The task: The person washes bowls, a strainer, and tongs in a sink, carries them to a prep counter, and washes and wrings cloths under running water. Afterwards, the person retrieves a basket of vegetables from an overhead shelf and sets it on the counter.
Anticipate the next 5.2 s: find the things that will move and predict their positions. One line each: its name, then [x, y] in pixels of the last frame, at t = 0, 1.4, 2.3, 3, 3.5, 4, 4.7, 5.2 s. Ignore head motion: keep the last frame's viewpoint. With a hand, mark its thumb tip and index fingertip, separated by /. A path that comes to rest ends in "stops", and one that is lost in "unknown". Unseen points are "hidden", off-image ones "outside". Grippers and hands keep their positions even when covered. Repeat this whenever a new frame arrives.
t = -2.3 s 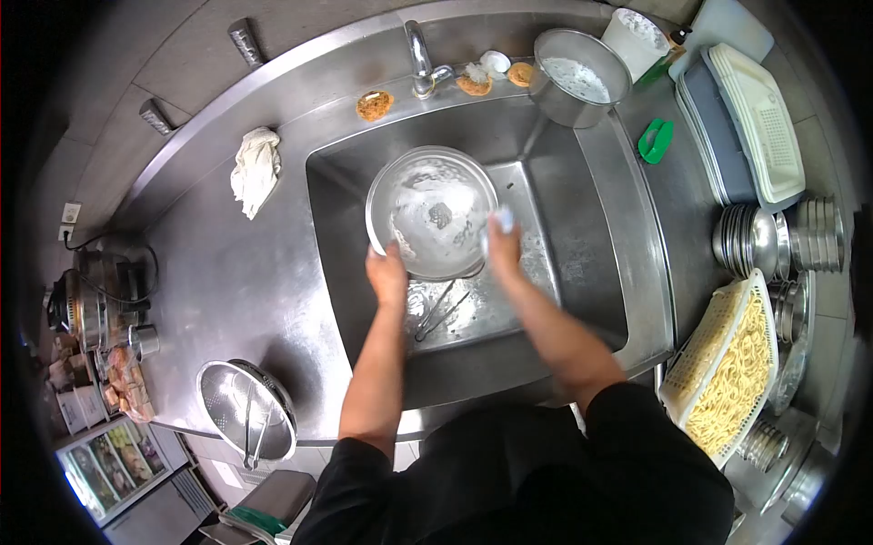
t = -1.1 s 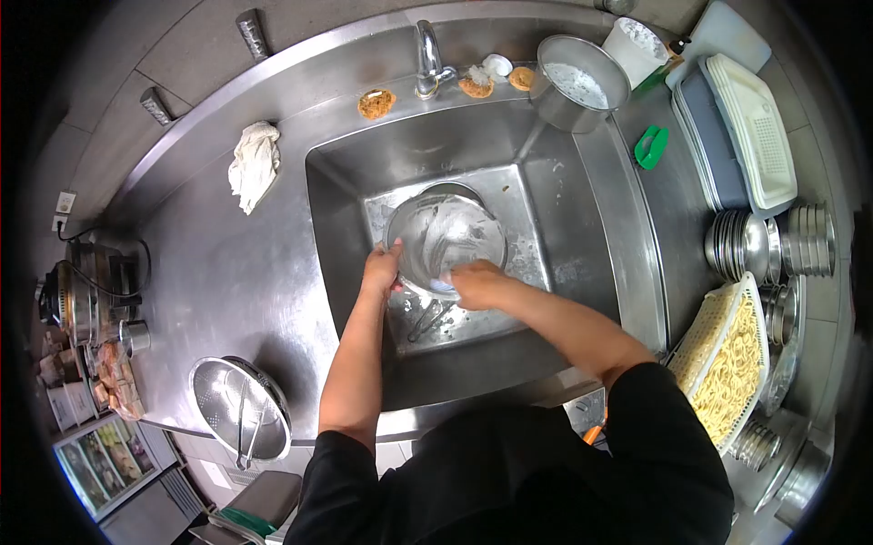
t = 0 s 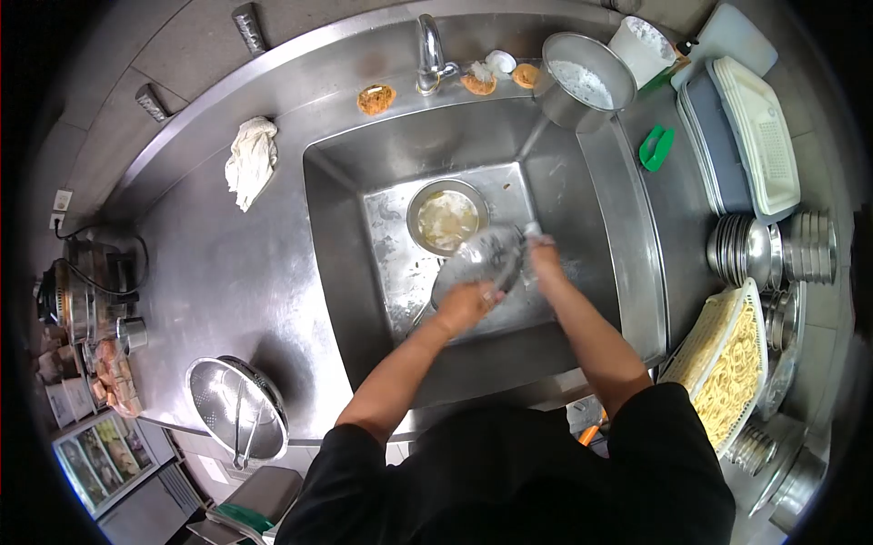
steel colander with sparse holes: [477, 268] [511, 282] stops
steel mixing bowl: [447, 218] [433, 216] [439, 221] [442, 224] [457, 250] [434, 251] [444, 293] [440, 265]
pale blue soapy sponge: [533, 237] [515, 264] [510, 263] [430, 234] [461, 229] [442, 270] [408, 227] [412, 224]
left hand: [500, 297]/[492, 294] [409, 245]/[407, 240] [410, 248]/[417, 216] [408, 251]/[398, 229] [422, 269]/[419, 247] [403, 262]/[401, 242] [403, 269]/[408, 264] [404, 249]/[403, 239]
right hand: [530, 235]/[529, 241] [513, 269]/[523, 262] [507, 269]/[517, 259] [437, 244]/[439, 234] [454, 240]/[455, 224] [450, 278]/[448, 265] [418, 239]/[401, 222] [423, 231]/[417, 220]

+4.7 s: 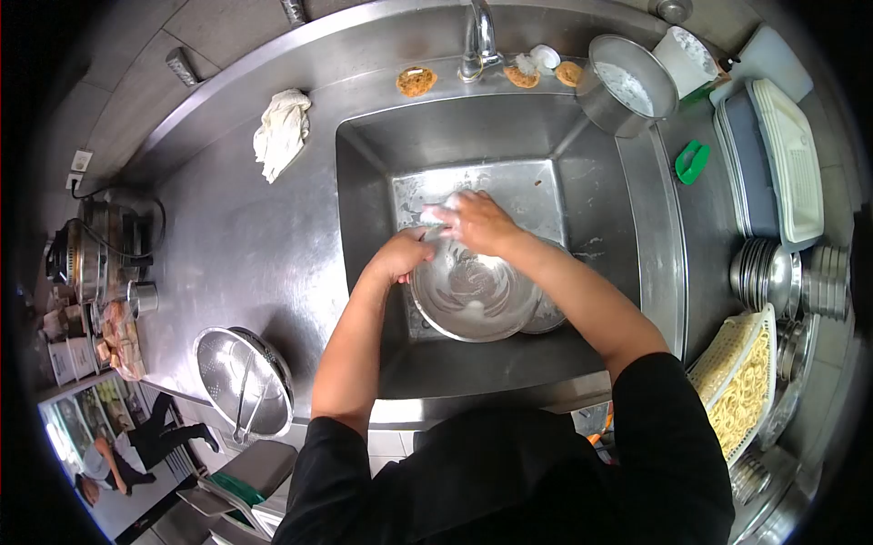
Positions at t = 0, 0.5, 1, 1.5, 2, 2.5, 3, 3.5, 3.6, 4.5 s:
steel mixing bowl: [475, 283] [474, 255] [453, 202] [471, 212] [462, 211] [472, 243] [457, 206] [478, 212] [474, 208] [477, 194]
pale blue soapy sponge: [439, 213] [443, 210] [469, 254] [484, 198] [452, 253] [475, 214] [475, 258] [500, 260] [547, 204] [507, 96]
left hand: [430, 255]/[435, 251] [433, 234]/[432, 225] [442, 248]/[418, 229] [432, 218]/[430, 218] [417, 206]/[420, 212] [435, 206]/[447, 219] [437, 211]/[448, 218] [497, 237]/[489, 239] [496, 235]/[484, 235] [491, 202]/[486, 199]
right hand: [448, 226]/[433, 208] [453, 218]/[448, 206] [476, 243]/[489, 236] [476, 202]/[483, 181] [454, 261]/[451, 238] [465, 233]/[462, 210] [491, 228]/[474, 230] [511, 229]/[500, 234] [547, 202]/[548, 196] [499, 112]/[501, 97]

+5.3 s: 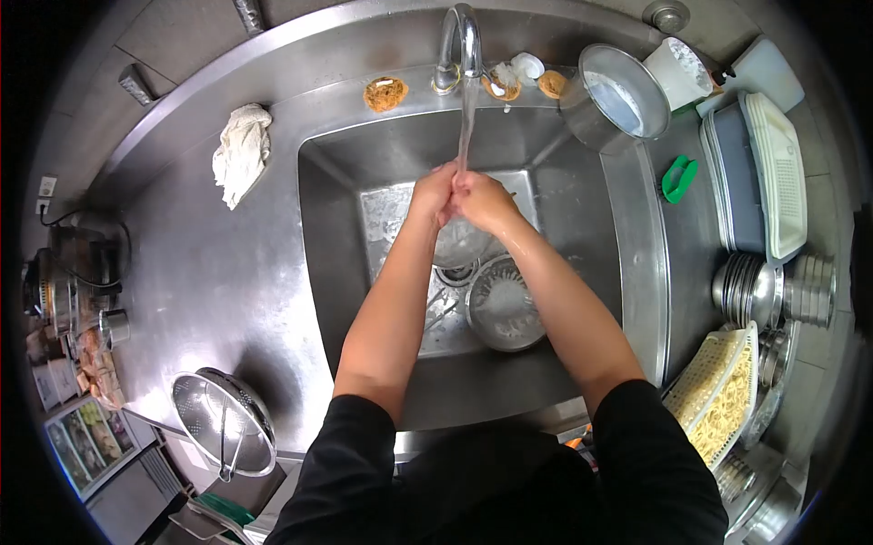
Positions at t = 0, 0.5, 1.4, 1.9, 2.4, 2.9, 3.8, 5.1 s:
steel colander with sparse holes: [510, 304] [510, 304] [510, 304] [510, 304] [510, 304] [510, 304] [510, 304] [439, 177]
steel mixing bowl: [457, 237] [443, 224] [441, 209] [434, 232] [469, 214] [441, 222] [428, 216] [215, 264]
left hand: [455, 156]/[465, 168] [437, 231]/[430, 240] [423, 209]/[426, 185] [364, 215]/[392, 211] [415, 213]/[422, 208] [385, 210]/[386, 207] [399, 234]/[415, 207] [237, 325]/[254, 305]
right hand: [453, 192]/[457, 195] [474, 235]/[482, 232] [407, 150]/[402, 160] [442, 151]/[442, 162] [447, 241]/[451, 235] [464, 199]/[469, 192] [481, 206]/[484, 207] [415, 137]/[436, 138]

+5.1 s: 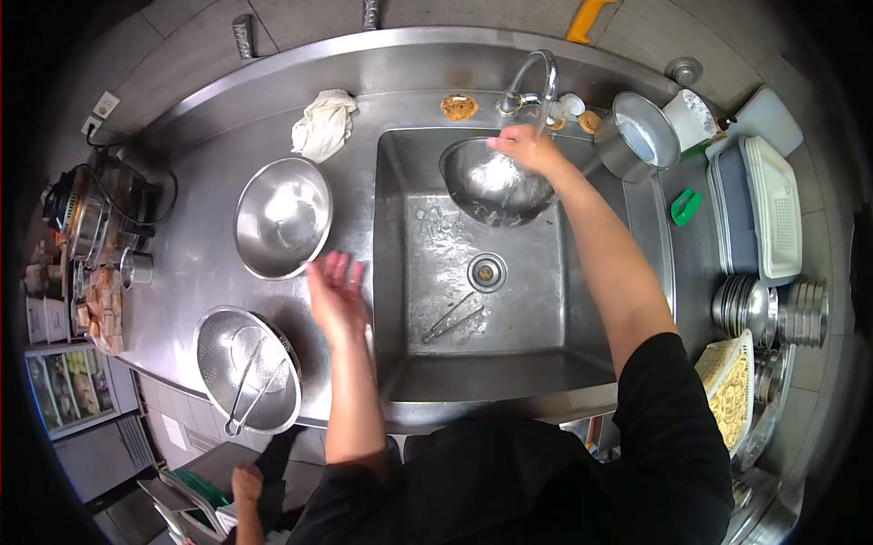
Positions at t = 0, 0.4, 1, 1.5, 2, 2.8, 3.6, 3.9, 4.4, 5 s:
steel colander with sparse holes: [498, 180] [515, 190] [541, 211] [536, 252] [532, 258] [514, 229] [447, 218] [463, 248] [292, 186] [280, 208]
short steel tongs: [453, 319] [453, 319] [453, 319] [453, 319] [453, 319] [453, 319] [453, 319] [453, 319] [467, 307] [497, 293]
left hand: [306, 264]/[320, 255] [527, 186]/[518, 163] [515, 181]/[513, 169] [500, 187]/[503, 193] [486, 174]/[475, 200] [468, 222]/[470, 222] [432, 248]/[444, 215] [431, 281]/[453, 255] [235, 243]/[226, 238] [253, 246]/[236, 252]
right hand: [490, 142]/[502, 148] [546, 152]/[541, 168] [591, 198]/[575, 198] [594, 233]/[579, 231] [587, 225]/[572, 225] [514, 201]/[517, 206] [507, 167]/[507, 168] [484, 165]/[493, 171] [446, 326]/[439, 322] [478, 304]/[476, 291]

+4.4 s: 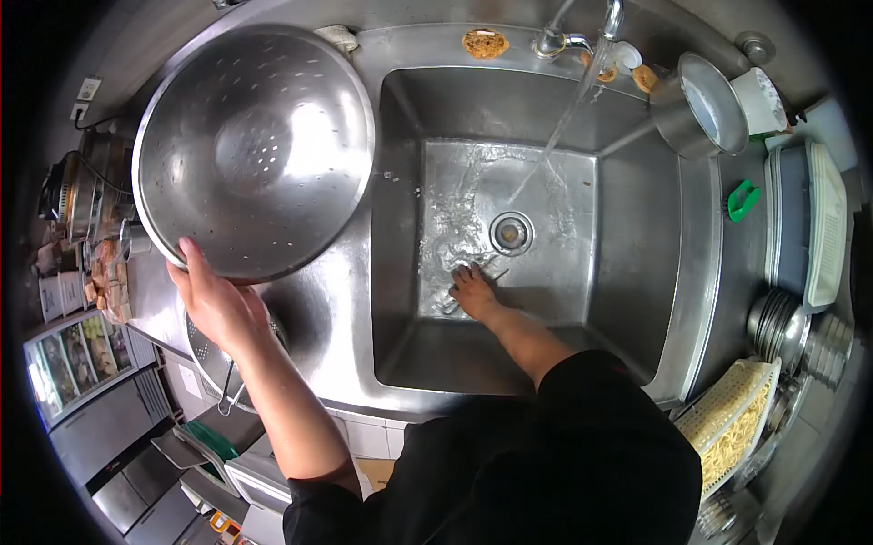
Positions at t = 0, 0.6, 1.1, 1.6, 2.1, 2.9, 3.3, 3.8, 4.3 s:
steel colander with sparse holes: [255, 153] [260, 171] stops
short steel tongs: [484, 277] [520, 264] [569, 210] [666, 216] [510, 175] [552, 163] [522, 241] [259, 396] [119, 476]
left hand: [182, 239]/[183, 226] [224, 223]/[212, 227] [444, 194]/[441, 175] [549, 103]/[532, 116] [427, 148]/[429, 166] [517, 172]/[511, 189] [498, 254]/[478, 254] [353, 318]/[319, 296] [217, 286]/[206, 271]
right hand: [460, 293]/[454, 287] [498, 270]/[497, 255] [518, 138]/[523, 149] [529, 139]/[536, 123] [534, 135]/[542, 135] [532, 136]/[512, 135] [604, 66]/[612, 72] [552, 132]/[540, 130] [238, 219]/[306, 200]

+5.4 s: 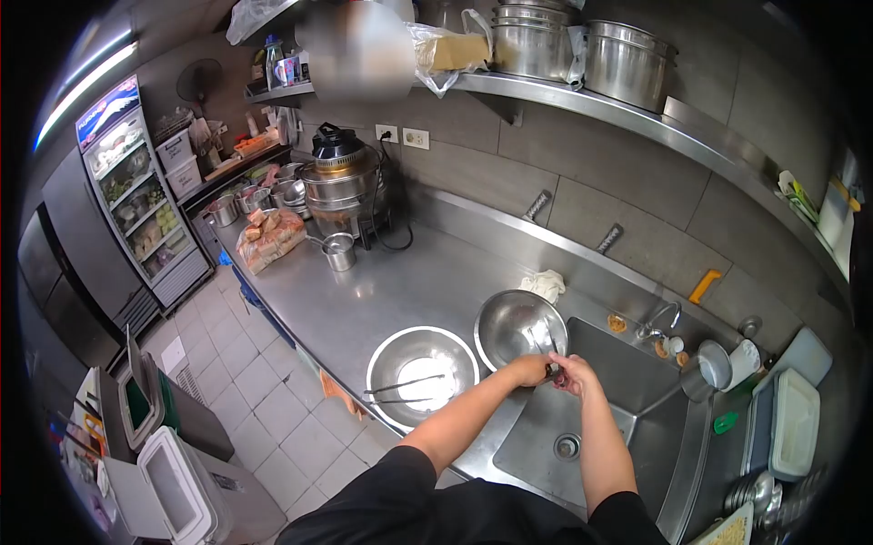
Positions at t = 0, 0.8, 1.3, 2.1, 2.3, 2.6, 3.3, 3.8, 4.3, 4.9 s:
steel colander with sparse holes: [521, 332] [536, 347] [605, 390] [710, 367] [699, 377] [654, 413] [663, 420] [631, 424] [504, 321] [229, 258]
steel mixing bowl: hidden hidden hidden [733, 347] [719, 357] [671, 396] hidden hidden [494, 298] [205, 242]
short steel tongs: [544, 346] [556, 361] [630, 393] [733, 385] [725, 397] [680, 421] [688, 424] [651, 424] [506, 335] [223, 245]
finely perforated steel strainer bowl: [421, 377] [421, 377] [493, 377] [633, 316] [623, 336] [586, 379] [600, 401] [511, 403] [230, 345] [103, 358]
long thin steel tongs: [404, 390] [404, 390] [474, 391] [574, 366] [568, 382] [556, 406] [570, 430] [488, 434] [232, 379] [113, 380]
left hand: [546, 371]/[551, 362] [386, 401]/[387, 419] [452, 386]/[450, 373] [585, 355]/[573, 351] [581, 368]/[571, 369] [559, 397]/[552, 397] [570, 423]/[562, 421] [470, 433]/[457, 429] [212, 379]/[204, 380] [106, 381]/[105, 384]
right hand: [550, 354]/[557, 359] [555, 377]/[560, 377] [636, 418]/[644, 409] [740, 404]/[758, 386] [727, 411]/[745, 395] [689, 436]/[701, 417] [691, 440]/[705, 425] [660, 453]/[676, 437] [527, 365]/[543, 346] [234, 250]/[233, 236]

